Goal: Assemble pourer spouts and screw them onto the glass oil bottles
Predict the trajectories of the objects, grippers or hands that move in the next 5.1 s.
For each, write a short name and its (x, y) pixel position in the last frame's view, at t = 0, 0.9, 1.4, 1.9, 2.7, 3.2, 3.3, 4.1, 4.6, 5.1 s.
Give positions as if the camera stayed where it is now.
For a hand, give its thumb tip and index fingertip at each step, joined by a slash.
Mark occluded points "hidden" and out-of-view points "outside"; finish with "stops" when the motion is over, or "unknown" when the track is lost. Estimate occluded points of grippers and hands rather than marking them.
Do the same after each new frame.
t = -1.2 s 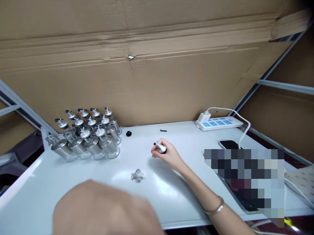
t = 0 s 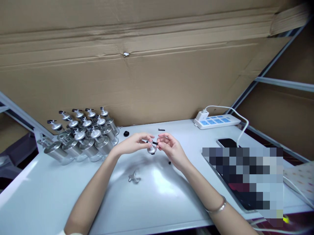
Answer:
black spout flip lever: (155, 143) (161, 141) (157, 144) (153, 146) (155, 140) (156, 139) (156, 139) (154, 137) (149, 142) (147, 142)
left hand: (152, 146)/(152, 147) (156, 147)/(158, 149) (155, 148)/(157, 142) (155, 151)/(156, 145) (155, 142)/(152, 141) (156, 141)/(151, 139) (156, 142)/(152, 138) (157, 139)/(152, 139) (150, 152)/(148, 140) (150, 156)/(149, 153)
right hand: (158, 143)/(160, 137) (162, 137)/(164, 137) (158, 143)/(156, 142) (156, 145)/(152, 146) (156, 145)/(156, 141) (160, 144)/(157, 145) (160, 145)/(158, 144) (154, 149)/(154, 140) (151, 153)/(151, 146) (150, 153)/(151, 143)

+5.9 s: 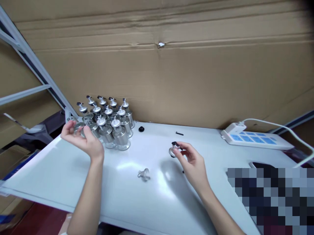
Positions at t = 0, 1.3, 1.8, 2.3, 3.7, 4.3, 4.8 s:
silver pourer spout with black base: (174, 151) (185, 148) (185, 146) (190, 140) (178, 146) (176, 148) (175, 150)
black spout flip lever: (175, 144) (191, 141) (191, 139) (198, 130) (181, 135) (180, 139) (178, 143)
glass oil bottle with steel sleeve: (92, 129) (166, 155) (168, 163) (171, 162) (171, 165) stops
left hand: (88, 128)/(74, 124) (167, 148)/(167, 139) (173, 157)/(173, 149) (178, 153)/(179, 148) (180, 157)/(176, 160) (180, 155)/(178, 154) (181, 156)/(177, 158)
right hand: (174, 149)/(174, 146) (189, 147)/(186, 145) (188, 142)/(184, 144) (195, 134)/(188, 137) (180, 140)/(172, 144) (176, 144)/(170, 147) (173, 148)/(170, 148)

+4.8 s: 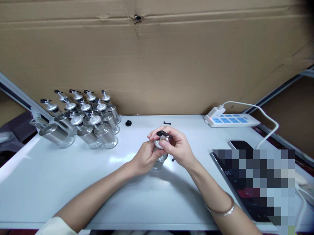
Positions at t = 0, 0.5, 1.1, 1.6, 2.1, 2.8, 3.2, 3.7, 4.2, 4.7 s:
silver pourer spout with black base: (160, 142) (161, 143) (161, 144) (160, 145) (160, 146) (161, 146) (161, 146) (156, 139) (117, 135) (38, 142)
black spout flip lever: (162, 134) (163, 135) (164, 137) (164, 138) (164, 139) (161, 138) (161, 138) (156, 131) (114, 128) (27, 138)
glass oil bottle with steel sleeve: (158, 159) (157, 159) (158, 160) (158, 160) (158, 160) (157, 160) (158, 161) (154, 155) (124, 151) (61, 157)
left hand: (166, 148)/(164, 149) (169, 148)/(166, 149) (169, 150)/(167, 146) (170, 151)/(168, 149) (170, 155)/(172, 146) (159, 141)/(167, 154) (159, 141)/(168, 150) (153, 133)/(159, 139) (113, 135)/(121, 133) (34, 141)/(45, 140)
right hand: (158, 141)/(155, 141) (159, 142)/(156, 141) (160, 143)/(154, 142) (160, 144)/(154, 142) (159, 145)/(153, 145) (165, 141)/(154, 142) (164, 140)/(154, 141) (171, 136)/(161, 127) (164, 137)/(158, 131) (163, 138)/(158, 133)

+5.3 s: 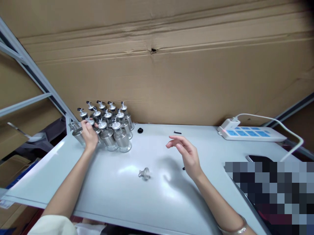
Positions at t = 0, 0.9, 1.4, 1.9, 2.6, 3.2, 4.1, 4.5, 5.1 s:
silver pourer spout: (145, 174) (146, 174) (159, 163) (159, 159) (161, 154) (164, 156) stops
small black spout cap: (184, 168) (184, 168) (184, 168) (184, 168) (184, 168) (184, 168) (181, 149) (172, 150) (170, 151)
left hand: (88, 123)/(92, 124) (149, 184)/(147, 171) (164, 169)/(162, 162) (163, 156)/(161, 162) (159, 160)/(160, 155) (165, 165)/(168, 158) (165, 166)/(167, 159) (164, 168)/(167, 159) (164, 169)/(167, 159)
right hand: (176, 143)/(171, 139) (177, 142)/(172, 139) (171, 148)/(167, 147) (161, 167)/(162, 161) (160, 160)/(167, 157) (186, 162)/(185, 162) (180, 150)/(177, 151) (172, 151)/(169, 150) (172, 153)/(168, 150)

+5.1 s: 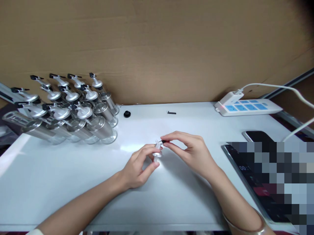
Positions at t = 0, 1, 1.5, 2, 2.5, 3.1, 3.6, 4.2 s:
silver pourer spout: (158, 151) (160, 153) (157, 147) (158, 146) (164, 142) (171, 141) (177, 144) (160, 147)
small black spout cap: (163, 142) (165, 144) (161, 138) (162, 137) (169, 133) hidden hidden hidden
black ribbed stopper: (127, 114) (127, 114) (127, 114) (127, 114) (127, 114) (133, 118) (153, 147) (152, 150)
left hand: (156, 163)/(161, 152) (159, 165)/(164, 155) (156, 159)/(159, 148) (155, 156)/(158, 146) (144, 136)/(140, 123) (132, 118)/(137, 115) (150, 149)/(152, 146) (150, 155)/(152, 148)
right hand: (166, 143)/(161, 140) (165, 143)/(162, 143) (161, 138)/(158, 137) (157, 141)/(159, 144) (166, 137)/(166, 140) (174, 136)/(174, 137) (174, 130)/(177, 139) (167, 144)/(164, 145)

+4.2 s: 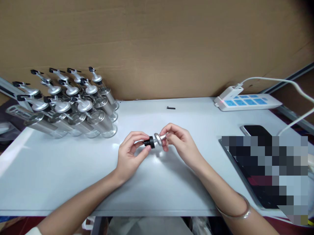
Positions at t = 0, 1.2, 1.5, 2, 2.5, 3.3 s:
silver pourer spout: (158, 139) (157, 141) (158, 143) (156, 147) (154, 139) (151, 137)
left hand: (149, 146)/(150, 140) (150, 147)/(151, 140) (152, 148)/(151, 145) (154, 151)/(153, 147) (148, 144)/(150, 136) (147, 139)/(145, 134)
right hand: (165, 136)/(163, 137) (157, 141)/(161, 140) (157, 144)/(164, 144) (155, 147)/(163, 146) (155, 137)/(156, 136) (153, 143)/(152, 136)

